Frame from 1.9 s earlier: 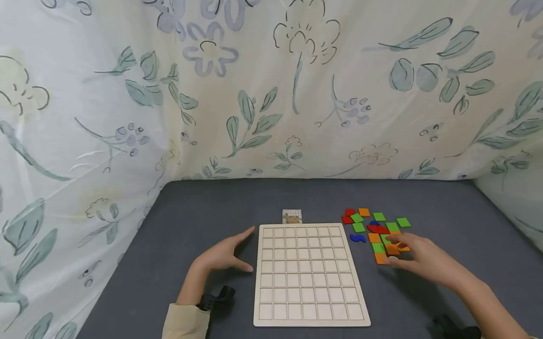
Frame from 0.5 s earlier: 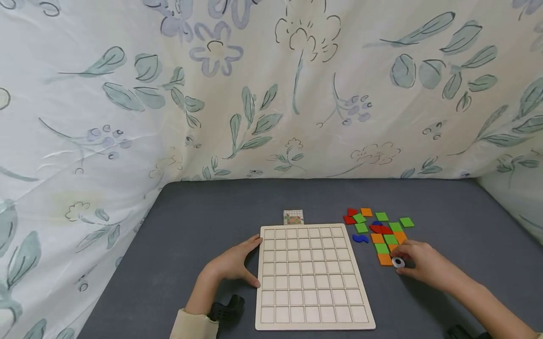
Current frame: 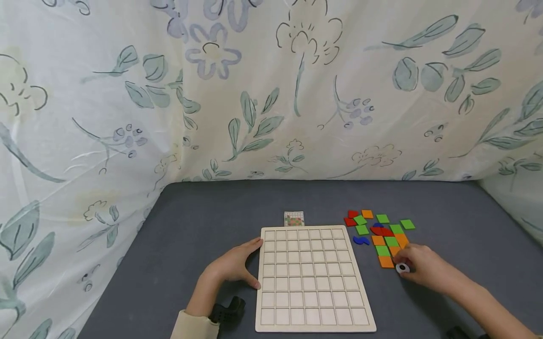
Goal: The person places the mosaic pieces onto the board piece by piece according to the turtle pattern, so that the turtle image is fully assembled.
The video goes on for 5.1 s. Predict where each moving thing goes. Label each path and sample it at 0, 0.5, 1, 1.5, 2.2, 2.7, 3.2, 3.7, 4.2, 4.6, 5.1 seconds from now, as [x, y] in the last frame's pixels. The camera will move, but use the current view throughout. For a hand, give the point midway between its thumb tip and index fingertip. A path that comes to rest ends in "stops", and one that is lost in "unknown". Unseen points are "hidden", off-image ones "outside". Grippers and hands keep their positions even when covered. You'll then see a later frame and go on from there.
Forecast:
round white eye piece: [402, 268] [405, 268] [383, 251] [334, 240] [288, 239] [270, 241] [268, 243] [268, 244] stops
right hand: [400, 274] [402, 273] [380, 257] [334, 243] [286, 244] [268, 246] [266, 247] [267, 247] [266, 247] [269, 248] [293, 260]

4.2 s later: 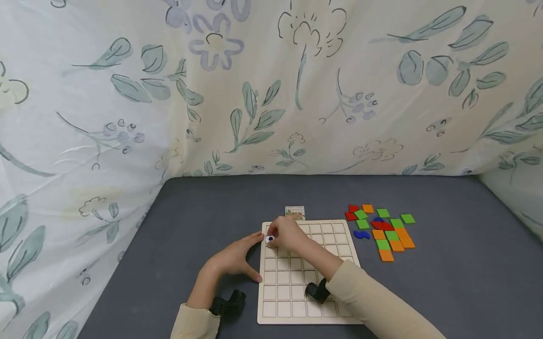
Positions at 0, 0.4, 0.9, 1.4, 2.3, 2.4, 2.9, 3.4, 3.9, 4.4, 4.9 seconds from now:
green square tile: [383, 245] [383, 245] [383, 245] [383, 245] [383, 245] [383, 245] [383, 245] [384, 247] [384, 247] [386, 246] [365, 242]
right hand: [268, 243] [271, 244] [296, 255] [342, 247] [387, 252] [388, 252] [385, 253] [384, 251] [385, 253] [385, 253] [365, 247]

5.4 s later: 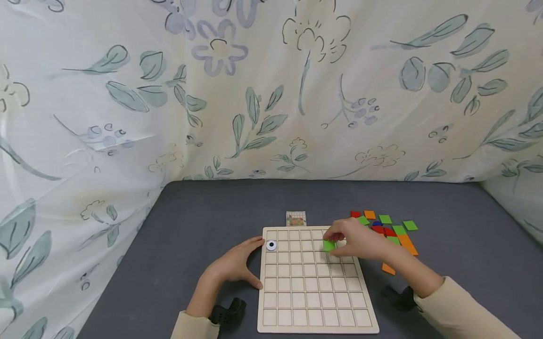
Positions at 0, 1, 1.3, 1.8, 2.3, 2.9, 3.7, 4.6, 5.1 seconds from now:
green square tile: [329, 246] [279, 256] [272, 257] stops
right hand: [330, 250] [279, 259] [270, 260] [270, 261] [295, 249] [347, 220] stops

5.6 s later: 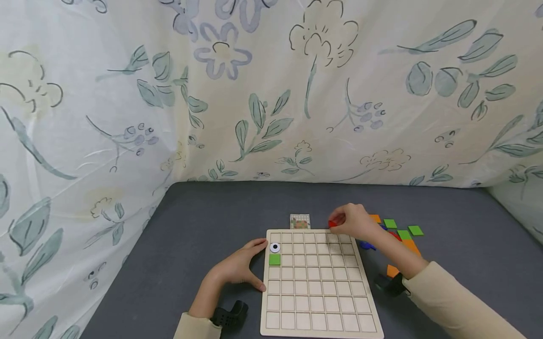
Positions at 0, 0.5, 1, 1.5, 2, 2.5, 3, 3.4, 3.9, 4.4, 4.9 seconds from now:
red quarter-circle tile: [333, 223] [305, 232] [289, 246] [287, 249] [285, 247] [288, 253] stops
right hand: [332, 228] [305, 236] [287, 251] [285, 252] [284, 248] [312, 233] [359, 233] [391, 242] [399, 248] stops

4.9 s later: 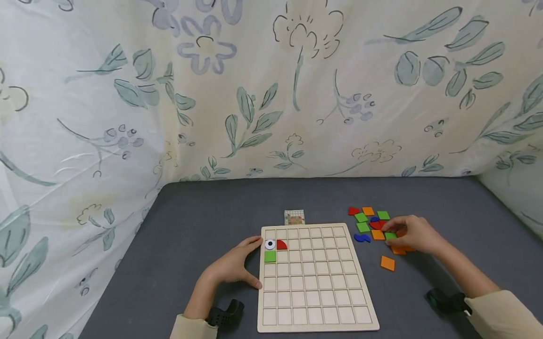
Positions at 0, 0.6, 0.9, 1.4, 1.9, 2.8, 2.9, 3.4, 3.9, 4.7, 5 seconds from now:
green square tile: [390, 235] [389, 224] [371, 222] [328, 227] [302, 241] [283, 249] [282, 249] [281, 251] stops
right hand: [387, 240] [385, 226] [368, 226] [325, 231] [297, 245] [277, 256] [276, 256] [275, 258] [279, 249] [336, 227] [358, 221]

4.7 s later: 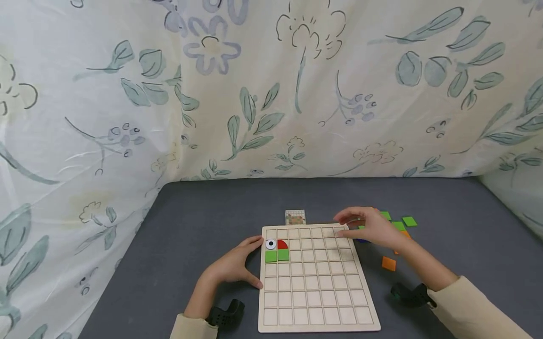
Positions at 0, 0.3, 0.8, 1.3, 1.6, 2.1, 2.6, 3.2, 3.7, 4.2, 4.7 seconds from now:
green square tile: [365, 228] [365, 228] [365, 228] [364, 226] [365, 227] [363, 228] [365, 223] [324, 238] [294, 246] [285, 266] [282, 269]
right hand: [339, 228] [361, 223] [365, 227] [364, 230] [363, 231] [363, 230] [364, 227] [323, 241] [293, 251] [283, 269] [280, 275]

